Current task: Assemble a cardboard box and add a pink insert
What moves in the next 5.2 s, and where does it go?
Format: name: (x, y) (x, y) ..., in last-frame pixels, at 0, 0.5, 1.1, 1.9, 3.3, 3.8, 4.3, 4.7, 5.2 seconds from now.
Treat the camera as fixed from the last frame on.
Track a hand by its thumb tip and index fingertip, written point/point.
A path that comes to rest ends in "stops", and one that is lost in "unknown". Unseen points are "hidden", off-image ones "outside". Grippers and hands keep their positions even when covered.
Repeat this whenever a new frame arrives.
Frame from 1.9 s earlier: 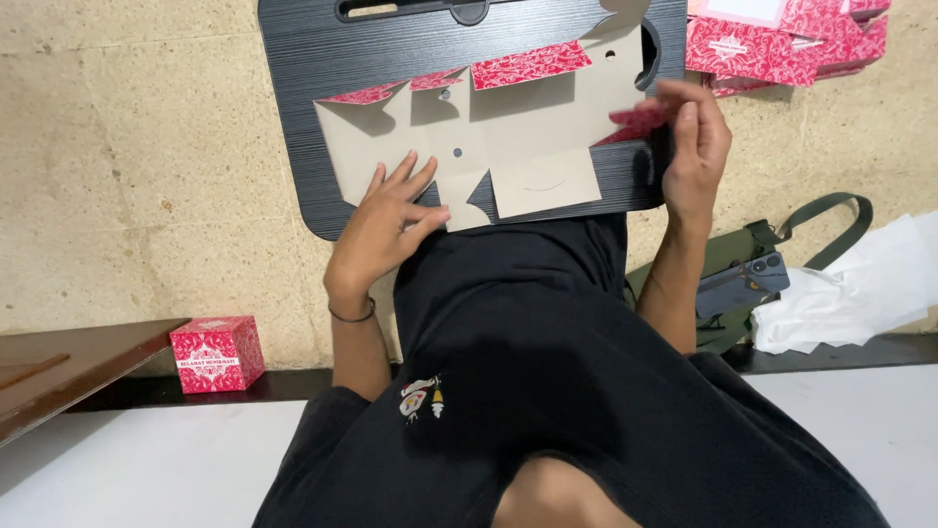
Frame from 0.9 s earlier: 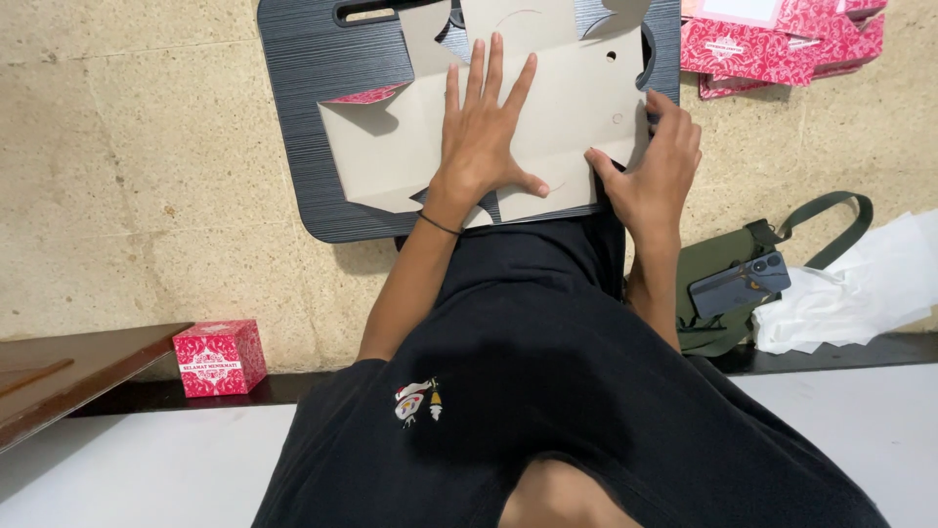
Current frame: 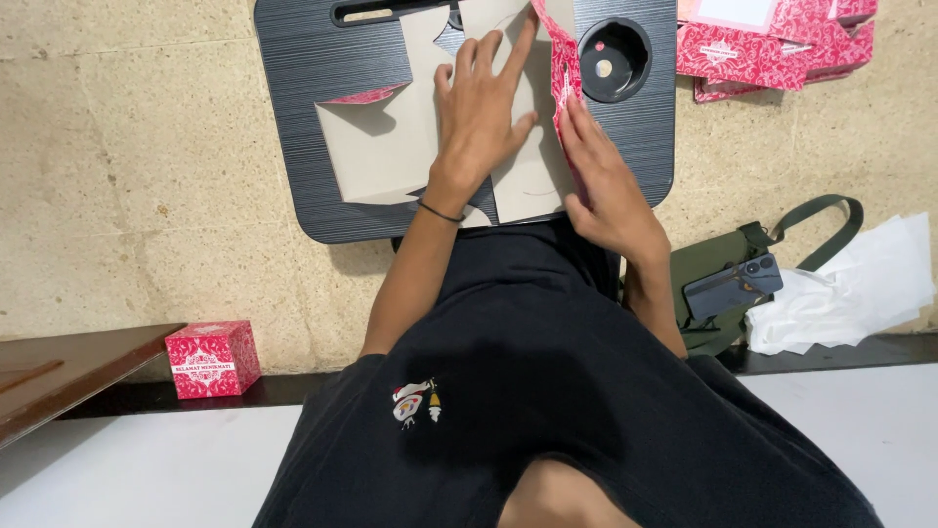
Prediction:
pink patterned cardboard box blank: (462, 122) (463, 119) (462, 118) (460, 121) (447, 120) (468, 126) (484, 114) stops
left hand: (536, 114)/(530, 21) (527, 176)/(544, 118) (541, 199)/(538, 134) (541, 200)/(538, 133) (398, 190)/(317, 139) (402, 182)/(334, 119) (450, 204)/(488, 136) (453, 211)/(492, 145) (472, 216)/(488, 149)
right hand: (575, 194)/(557, 111) (530, 183)/(536, 129) (532, 75)/(552, 57) (571, 97)/(594, 81) (410, 128)/(365, 75) (414, 83)/(381, 52) (451, 65)/(443, 64) (464, 68)/(468, 31) (453, 52)/(480, 30)

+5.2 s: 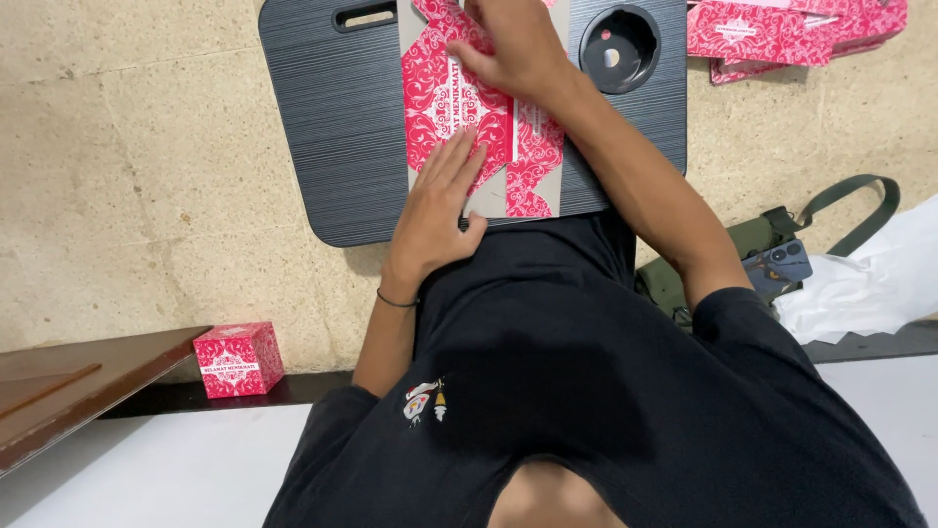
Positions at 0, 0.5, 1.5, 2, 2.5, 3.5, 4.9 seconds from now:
left hand: (475, 212)/(488, 143) (490, 132)/(454, 73) (456, 177)/(442, 134) (419, 78)/(408, 46) (427, 154)/(395, 98) (489, 166)/(447, 97) (460, 222)/(433, 176)
right hand: (450, 45)/(475, 21) (448, 34)/outside (432, 60)/(406, 28) (433, 59)/(406, 27) (432, 61)/(407, 28) (423, 58)/(399, 22) (426, 65)/(405, 31)

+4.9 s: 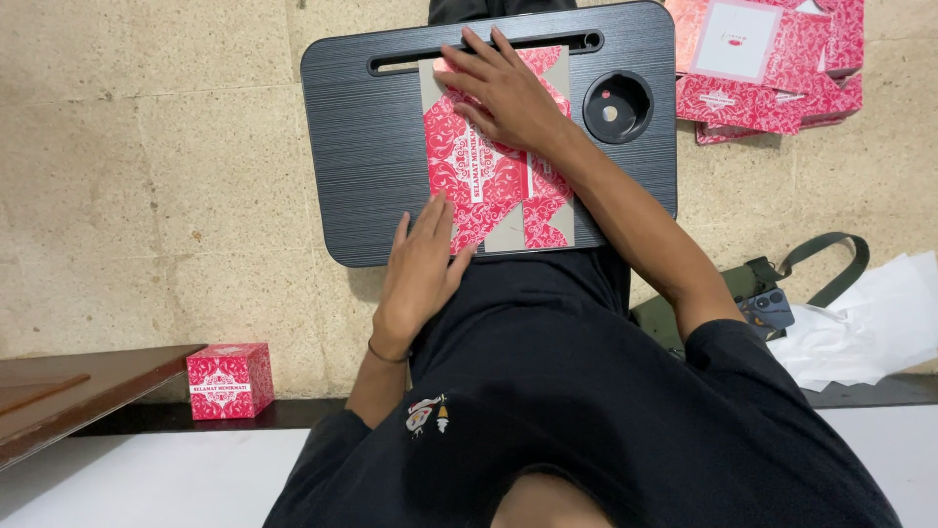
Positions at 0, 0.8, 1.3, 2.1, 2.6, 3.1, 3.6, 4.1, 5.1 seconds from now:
pink patterned cardboard box blank: (497, 154) (492, 147) (489, 149) (519, 149) stops
left hand: (473, 245)/(451, 202) (424, 196)/(411, 154) (413, 234)/(430, 145) (542, 209)/(513, 150) (449, 132)/(453, 98) (455, 142)/(460, 104) (469, 196)/(460, 104) (465, 214)/(458, 104) (461, 203)/(453, 167)
right hand: (452, 104)/(436, 74) (528, 193)/(526, 147) (507, 204)/(504, 160) (625, 151)/(623, 113) (499, 188)/(505, 129) (501, 183)/(493, 135) stops

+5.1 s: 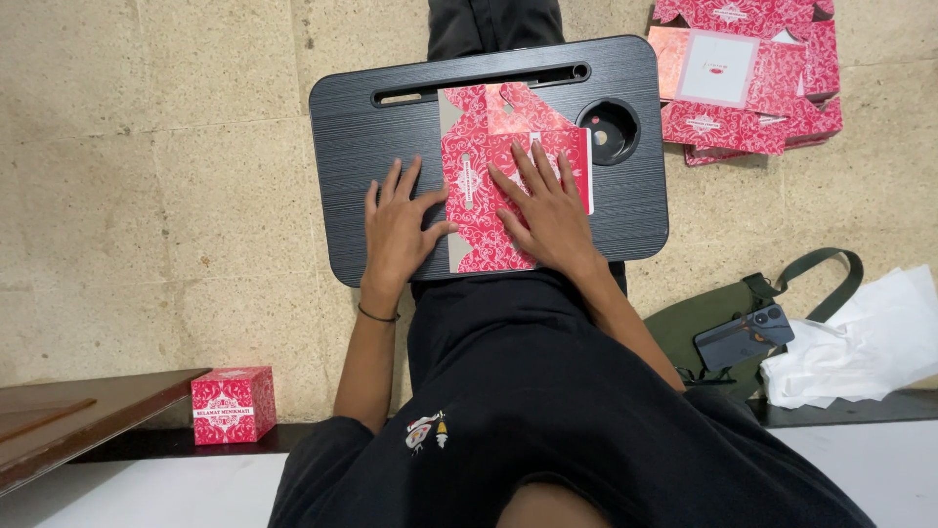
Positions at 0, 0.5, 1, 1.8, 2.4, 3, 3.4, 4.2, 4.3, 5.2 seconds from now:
pink patterned cardboard box blank: (509, 177) (507, 175) (509, 174) (528, 164) (457, 171) (458, 174) (462, 171) stops
left hand: (458, 227)/(450, 194) (459, 226)/(448, 213) (500, 235)/(487, 187) (540, 253)/(508, 176) (398, 215)/(367, 202) (454, 212)/(441, 173) (524, 264)/(514, 201) (487, 213)/(481, 217) (488, 210)/(480, 216) (476, 190)/(461, 168)
right hand: (496, 211)/(485, 168) (554, 190)/(574, 153) (586, 185)/(614, 161) (594, 213)/(618, 130) (460, 290)/(446, 226) (562, 222)/(520, 208) (593, 202)/(582, 194) (582, 219)/(570, 207) stops

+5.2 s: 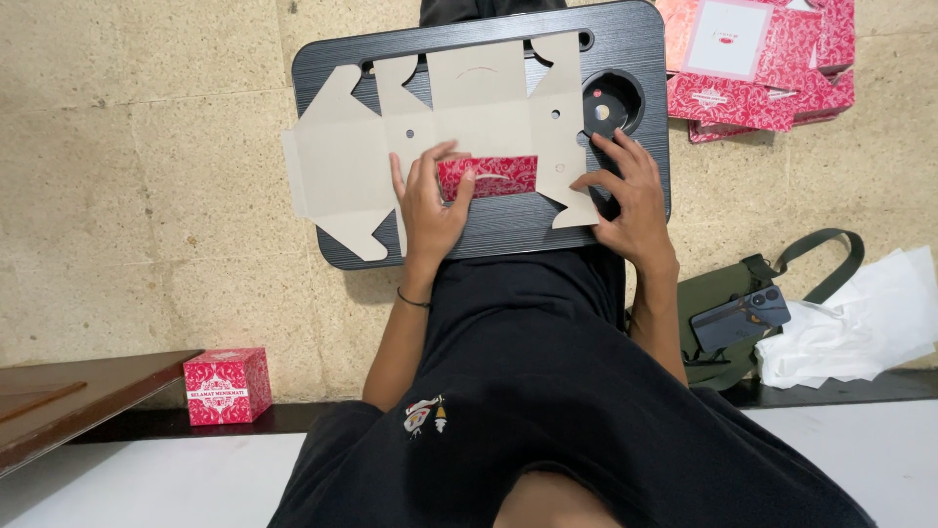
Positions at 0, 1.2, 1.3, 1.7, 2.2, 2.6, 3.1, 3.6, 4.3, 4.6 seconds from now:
pink patterned cardboard box blank: (454, 144) (450, 147) (450, 148) (451, 158) (449, 173) stops
left hand: (474, 170)/(458, 146) (452, 188)/(465, 190) (457, 186)/(468, 192) (466, 197)/(466, 205) (464, 203)/(464, 209) (459, 199)/(461, 203) (467, 201)/(471, 203) (469, 202)/(473, 205) (474, 204)/(478, 208) (477, 205)/(481, 209)
right hand: (580, 199)/(573, 187) (574, 197)/(571, 195) (566, 198)/(570, 194) (550, 197)/(573, 203) (536, 199)/(565, 208) (553, 200)/(574, 183) (564, 198)/(581, 188) (561, 200)/(578, 190) (553, 201)/(568, 195) (551, 202)/(564, 196)

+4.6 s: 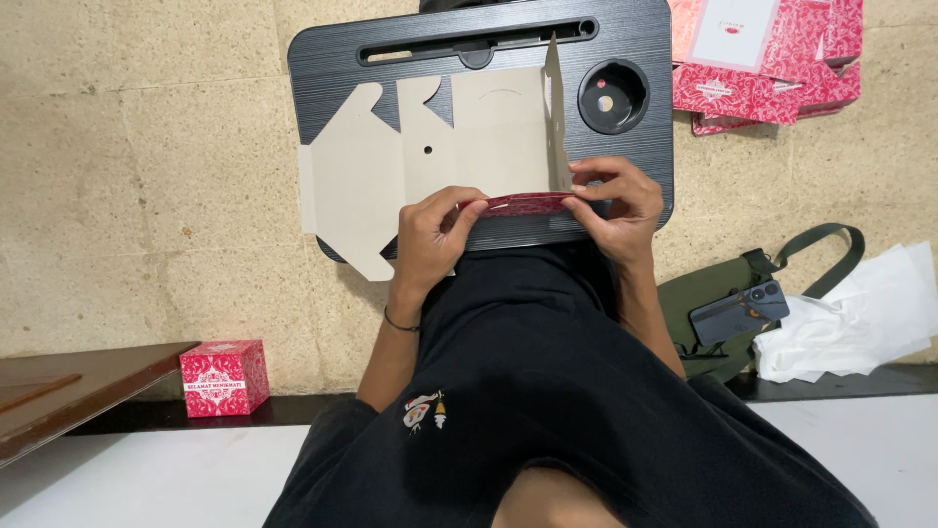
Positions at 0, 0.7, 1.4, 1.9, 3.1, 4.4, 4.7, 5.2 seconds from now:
left hand: (484, 198)/(487, 203) (490, 203)/(488, 205) (504, 210)/(508, 207) (504, 211)/(504, 208) (518, 199)/(522, 201) (419, 285)/(434, 197) (422, 224)/(434, 214) (398, 191)/(412, 186)
right hand: (559, 195)/(572, 189) (560, 193)/(570, 189) (556, 199)/(563, 199) (553, 198)/(561, 196) (552, 195)/(562, 187) (544, 195)/(547, 194) (549, 192)/(551, 192) (575, 187)/(582, 195)

